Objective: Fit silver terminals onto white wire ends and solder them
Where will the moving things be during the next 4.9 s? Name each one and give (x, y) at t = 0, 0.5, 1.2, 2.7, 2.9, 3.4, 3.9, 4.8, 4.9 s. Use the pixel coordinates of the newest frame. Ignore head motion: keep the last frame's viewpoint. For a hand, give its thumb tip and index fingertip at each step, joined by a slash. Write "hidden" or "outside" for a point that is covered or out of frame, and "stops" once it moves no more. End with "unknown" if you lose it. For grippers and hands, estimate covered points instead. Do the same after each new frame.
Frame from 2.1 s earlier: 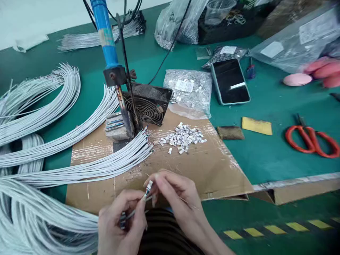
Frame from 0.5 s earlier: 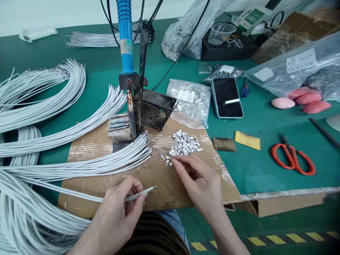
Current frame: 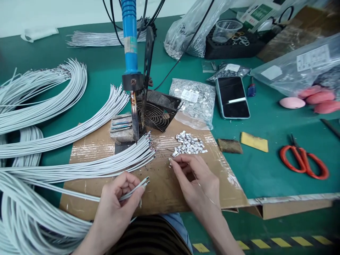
white wire: (85, 197) (83, 196) (84, 200) (85, 194) (84, 195) (86, 196) (78, 194) stops
thin solder wire: (203, 191) (183, 198) (210, 187) (207, 186) (184, 194) (187, 199) (177, 193) (171, 192) (172, 194)
silver terminal: (171, 161) (150, 183) (177, 170) (173, 173) (152, 190) (157, 193) (148, 192) (144, 197) (145, 198)
left hand: (145, 184)/(141, 193) (144, 184)/(141, 195) (144, 192)/(139, 206) (142, 186)/(135, 197) (138, 187)/(138, 195) (143, 194)/(145, 197) (143, 181)/(133, 195) (140, 187)/(132, 202) (143, 188)/(133, 202)
right hand: (173, 161)/(172, 163) (151, 183)/(147, 183) (177, 168)/(176, 171) (172, 168)/(168, 171) (149, 187)/(143, 187) (159, 188)/(149, 194) (146, 186)/(139, 184) (140, 195)/(140, 196) (138, 200)/(141, 198)

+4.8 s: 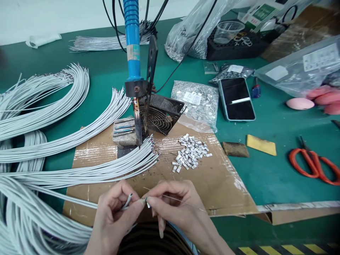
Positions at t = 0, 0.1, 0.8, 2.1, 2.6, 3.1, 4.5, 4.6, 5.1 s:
thin solder wire: (175, 200) (176, 201) (170, 201) (191, 192) (177, 205) (189, 190) (180, 201) stops
silver terminal: (148, 205) (149, 206) (147, 193) (164, 183) (143, 197) (157, 186) (151, 199) stops
left hand: (144, 194)/(135, 209) (146, 195)/(136, 210) (149, 186)/(139, 201) (144, 191)/(136, 198) (144, 191)/(133, 201) (146, 193)/(135, 203) (148, 193)/(137, 202) stops
right hand: (144, 202)/(144, 203) (142, 207)/(145, 205) (145, 190)/(142, 198) (165, 179)/(160, 180) (145, 194)/(135, 194) (157, 184)/(150, 188) (151, 195)/(144, 195) stops

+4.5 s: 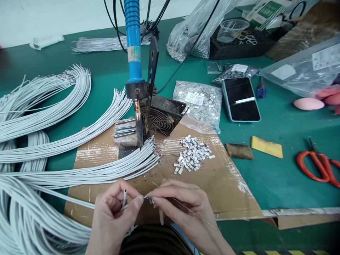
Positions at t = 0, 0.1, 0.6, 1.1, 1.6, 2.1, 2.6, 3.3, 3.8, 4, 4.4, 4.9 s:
white wire: (81, 203) (81, 202) (81, 203) (82, 201) (84, 198) (84, 198) (88, 195) (89, 194) (89, 194) (90, 194) (87, 193) (84, 189)
white wire: (81, 201) (81, 201) (81, 202) (82, 199) (84, 195) (84, 196) (88, 194) (89, 193) (89, 192) (90, 193) (87, 192) (84, 188)
thin solder wire: (182, 204) (182, 204) (181, 204) (183, 199) (179, 200) (194, 209) (188, 195) (186, 196) (185, 196) (185, 196) (171, 175) (178, 180)
silver terminal: (151, 201) (151, 201) (152, 201) (154, 195) (152, 196) (164, 193) (155, 189) (153, 190) (153, 190) (153, 188) (148, 169) (142, 156)
left hand: (148, 195)/(137, 204) (148, 196)/(138, 205) (147, 196)/(138, 206) (147, 194)/(141, 201) (145, 192)/(143, 200) (148, 193)/(138, 200) (151, 192)/(146, 198) (149, 190)/(146, 198) (150, 189)/(147, 197) (149, 187)/(148, 195) (143, 172)/(142, 176) (137, 160)/(136, 164)
right hand: (152, 198)/(145, 198) (151, 197)/(144, 197) (152, 198)/(146, 198) (152, 190)/(152, 195) (151, 190)/(149, 197) (168, 192)/(162, 192) (154, 184)/(152, 186) (154, 186)/(150, 183) (154, 186)/(149, 183) (154, 184)/(149, 181) (172, 167)/(167, 169) (156, 162)/(158, 175)

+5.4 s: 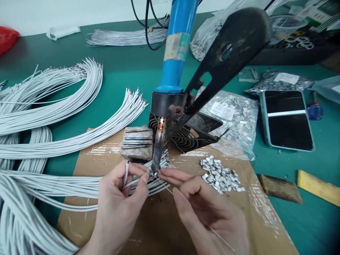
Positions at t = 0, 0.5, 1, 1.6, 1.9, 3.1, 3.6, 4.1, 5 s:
right hand: (172, 187)/(176, 207) (173, 183)/(177, 203) (172, 184)/(176, 206) (172, 186)/(177, 207) (170, 186)/(175, 206) (172, 184)/(176, 204) (169, 185)/(174, 203) (171, 184)/(175, 201) (169, 184)/(173, 200)

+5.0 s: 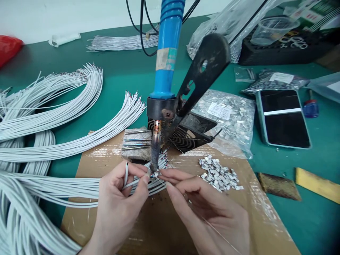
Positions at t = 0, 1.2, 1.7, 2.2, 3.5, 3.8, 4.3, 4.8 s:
white wire: (81, 205) (83, 213) (88, 239) (80, 247) (80, 246) (80, 245) (81, 246) (79, 249)
white wire: (81, 203) (83, 210) (88, 234) (82, 243) (82, 235) (83, 234) (84, 235) (83, 232)
thin solder wire: (206, 221) (202, 219) outside outside (200, 247) (200, 245) outside (189, 250)
silver terminal: (155, 174) (157, 183) outside (175, 243) hidden hidden hidden hidden
silver terminal: hidden hidden hidden (195, 207) (157, 222) (161, 232) (164, 232) (158, 218)
left hand: (148, 175)/(147, 181) (151, 184)/(150, 191) (169, 248)/outside (158, 223)/(152, 222) (155, 218)/(147, 229) (158, 225)/(149, 236) (167, 229)/(153, 244) (165, 217)/(152, 222)
right hand: (167, 183)/(171, 198) (196, 180)/(199, 185) (209, 205)/(205, 206) (199, 210)/(199, 211) (156, 221)/(149, 220) (157, 230)/(154, 234) (164, 233)/(154, 240) (160, 224)/(149, 220)

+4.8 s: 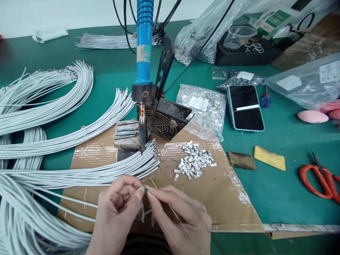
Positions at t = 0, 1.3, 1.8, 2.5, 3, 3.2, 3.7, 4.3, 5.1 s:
thin solder wire: (171, 208) (193, 213) (195, 227) (197, 220) (197, 220) (198, 220) (198, 224) (187, 210) (199, 218)
silver terminal: (147, 190) (159, 203) (153, 197) hidden hidden hidden hidden (153, 201) (170, 199)
left hand: (152, 184)/(143, 193) (155, 198)/(149, 204) (153, 196)/(145, 201) (151, 196)/(144, 200) (151, 196)/(144, 201) (152, 197)/(144, 200) (153, 195)/(144, 201) (148, 195)/(145, 202) (155, 194)/(142, 201)
right hand: (149, 194)/(140, 191) (159, 198)/(150, 204) (158, 199)/(143, 189) (159, 201)/(148, 193) (160, 200)/(149, 194) (160, 200)/(150, 194) (161, 202)/(150, 195) (154, 195)/(148, 195) (170, 196)/(165, 193)

